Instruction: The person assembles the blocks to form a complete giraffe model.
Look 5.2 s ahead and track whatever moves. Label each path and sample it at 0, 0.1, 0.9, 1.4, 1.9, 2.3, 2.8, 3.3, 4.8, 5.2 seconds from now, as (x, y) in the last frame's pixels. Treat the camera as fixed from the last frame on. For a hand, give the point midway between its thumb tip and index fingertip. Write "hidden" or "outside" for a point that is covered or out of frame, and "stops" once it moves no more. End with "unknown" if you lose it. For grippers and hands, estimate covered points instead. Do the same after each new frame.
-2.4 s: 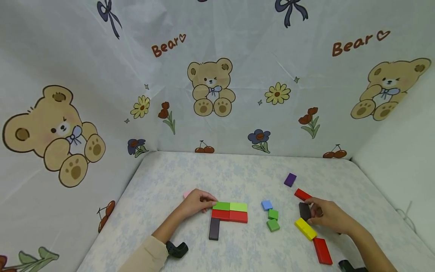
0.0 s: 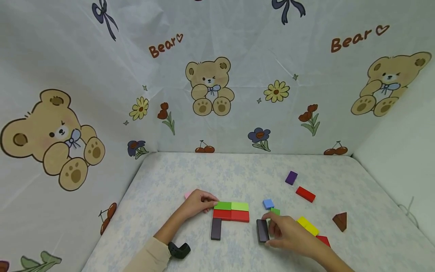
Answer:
dark gray rectangular block: (262, 230) (261, 232) (253, 237) (249, 233) (246, 231) stops
right hand: (266, 235) (264, 236) (256, 241) (252, 240) (249, 239) (249, 239) (249, 238) (249, 237) (269, 205) (269, 204)

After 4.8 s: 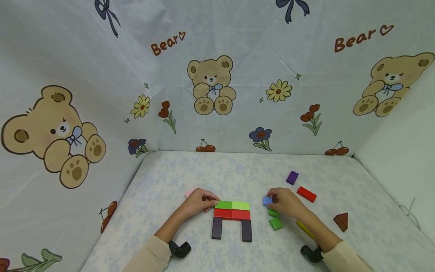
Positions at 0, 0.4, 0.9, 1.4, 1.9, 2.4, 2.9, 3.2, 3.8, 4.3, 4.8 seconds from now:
light blue square block: (268, 201) (267, 200) (260, 204) (244, 220) (227, 246) (225, 250) (219, 248) (216, 246) stops
right hand: (270, 205) (270, 204) (263, 208) (247, 224) (231, 250) (227, 254) (226, 256) (223, 255) (222, 252) (222, 252) (236, 242)

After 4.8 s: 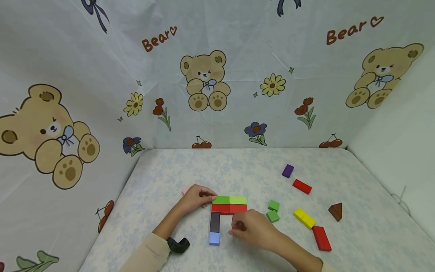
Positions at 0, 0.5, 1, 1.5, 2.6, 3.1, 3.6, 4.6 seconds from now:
green square block: (273, 206) (273, 206) (273, 206) (273, 206) (273, 204) (272, 205) (259, 212) (249, 246)
right hand: (234, 236) (250, 221) (269, 201) (278, 205) (275, 207) (275, 207) (264, 215) (253, 250)

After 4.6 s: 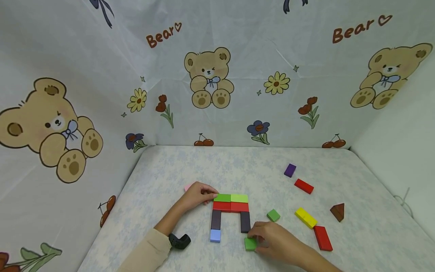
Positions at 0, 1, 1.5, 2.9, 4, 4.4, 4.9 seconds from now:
red rectangular block: (323, 238) (323, 238) (323, 238) (323, 238) (322, 240) (307, 221) (278, 203)
right hand: (254, 249) (251, 247) (251, 245) (304, 227) (325, 242) (309, 223) (280, 204)

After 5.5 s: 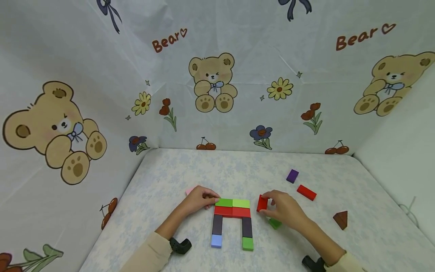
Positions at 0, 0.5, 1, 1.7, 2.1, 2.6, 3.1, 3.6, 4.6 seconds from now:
yellow rectangular block: (307, 222) (307, 222) (307, 222) (307, 222) (307, 222) (307, 222) (309, 224) (297, 211) (273, 189)
right hand: (265, 207) (260, 208) (258, 207) (259, 206) (281, 207) (309, 224) (311, 227) (300, 214) (276, 193)

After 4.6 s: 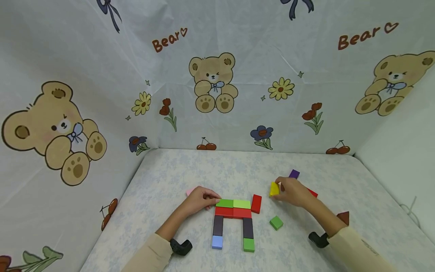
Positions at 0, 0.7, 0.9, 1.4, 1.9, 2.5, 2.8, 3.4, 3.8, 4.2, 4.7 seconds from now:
yellow rectangular block: (275, 190) (269, 190) (266, 189) (261, 188) stops
right hand: (277, 193) (272, 189) (270, 188) (264, 187) (261, 188) (262, 188) (262, 188) (262, 188) (275, 177) (295, 171) (300, 178)

